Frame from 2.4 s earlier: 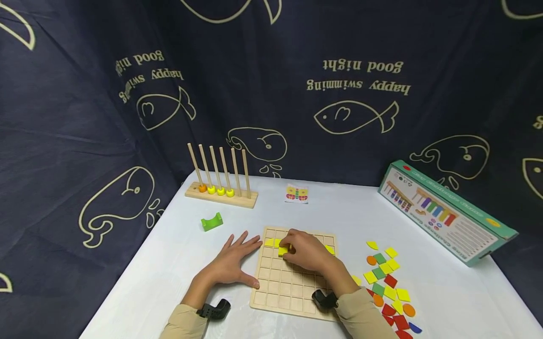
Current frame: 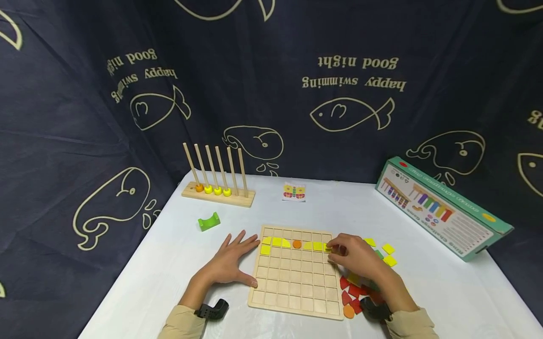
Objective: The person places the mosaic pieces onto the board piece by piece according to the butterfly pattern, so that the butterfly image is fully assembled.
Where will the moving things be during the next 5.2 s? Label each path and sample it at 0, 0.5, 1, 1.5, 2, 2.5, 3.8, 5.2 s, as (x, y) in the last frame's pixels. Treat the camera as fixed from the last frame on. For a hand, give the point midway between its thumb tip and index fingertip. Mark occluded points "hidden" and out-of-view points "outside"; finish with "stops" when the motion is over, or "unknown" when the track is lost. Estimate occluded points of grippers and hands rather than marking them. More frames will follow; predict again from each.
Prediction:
orange round tile: (368, 257) (368, 257) (368, 257) (367, 254) (355, 254) (329, 251) (291, 249) (275, 251)
right hand: (328, 254) (351, 258) (368, 261) (365, 260) (353, 259) (329, 254) (290, 253) (282, 253)

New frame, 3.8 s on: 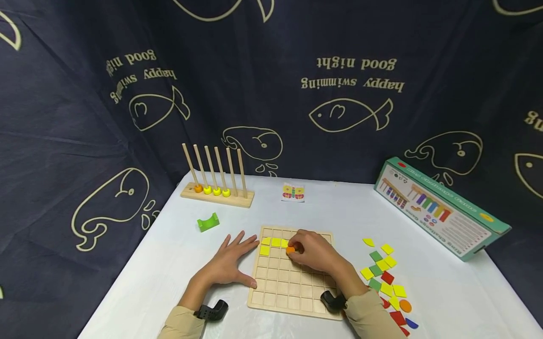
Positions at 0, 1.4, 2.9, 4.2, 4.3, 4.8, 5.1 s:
orange round tile: (290, 250) (274, 252) stops
yellow square tile: (387, 249) (387, 249) (387, 246) (354, 247) (351, 246) (324, 246) (312, 248)
right hand: (290, 253) (282, 254) (383, 248) (353, 249) (350, 249) (323, 248) (311, 250)

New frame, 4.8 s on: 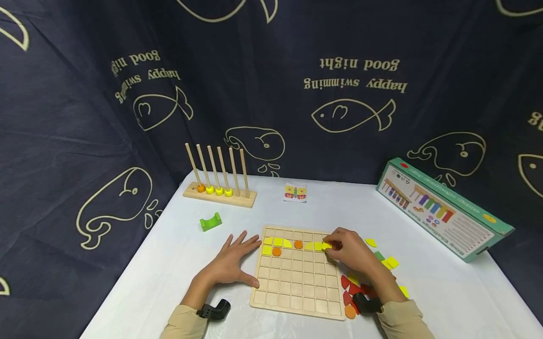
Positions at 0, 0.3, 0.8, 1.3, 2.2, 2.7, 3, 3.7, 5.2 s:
yellow square tile: (326, 246) (314, 248) (296, 250) (287, 252) stops
green square tile: (379, 255) (379, 255) (379, 255) (379, 255) (379, 255) (379, 255) (379, 255) (377, 256) (333, 250)
right hand: (325, 248) (313, 250) (294, 252) (286, 254) (292, 253) (316, 247) (344, 248) (379, 260) (332, 253)

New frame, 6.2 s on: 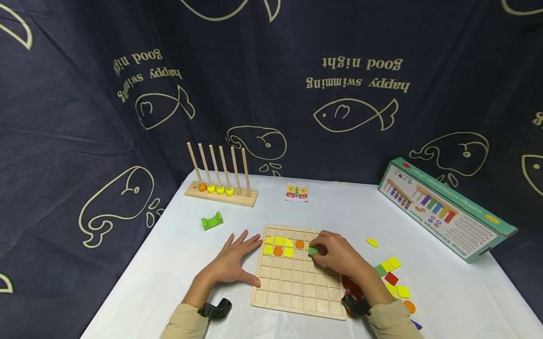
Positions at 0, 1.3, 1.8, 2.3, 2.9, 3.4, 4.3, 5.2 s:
green square tile: (313, 251) (299, 254) stops
yellow square tile: (370, 274) (370, 274) (370, 274) (370, 274) (369, 274) (367, 263) (347, 258) (314, 254)
right hand: (312, 254) (307, 255) (335, 254) (361, 250) (367, 271) (363, 266) (344, 261) (313, 257)

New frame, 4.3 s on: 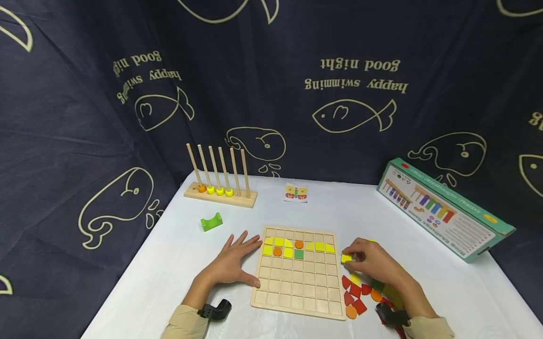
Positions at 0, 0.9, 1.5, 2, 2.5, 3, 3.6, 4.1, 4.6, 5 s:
yellow square tile: (346, 258) (314, 254) stops
green square tile: (378, 286) hidden hidden hidden hidden (378, 285) (374, 281) (374, 281) (370, 278) hidden
orange round tile: (377, 295) (377, 295) (377, 295) (377, 295) (377, 295) (377, 295) (377, 295) (377, 295) (376, 291) (363, 274)
right hand: (343, 261) (312, 257) (308, 259) (325, 258) (352, 267) (374, 289) (370, 287) (369, 290) (371, 296) (358, 277)

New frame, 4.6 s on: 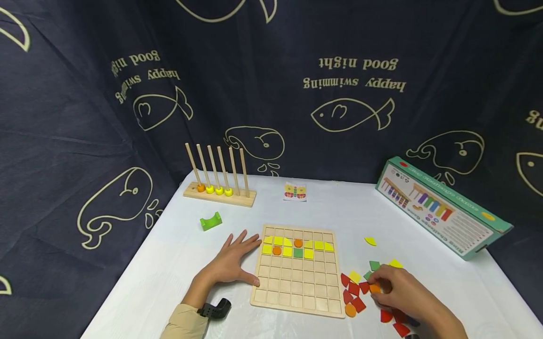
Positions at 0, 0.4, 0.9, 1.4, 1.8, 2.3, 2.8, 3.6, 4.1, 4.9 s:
orange round tile: (375, 289) (362, 273) (337, 258) (321, 256) stops
pale yellow square tile: (354, 277) (354, 277) hidden hidden hidden hidden (354, 275) (347, 263) (332, 256) (330, 257)
right hand: (370, 294) (356, 276) (334, 260) (318, 257) (317, 258) (330, 262) (351, 278) (347, 266) (332, 259) (348, 248)

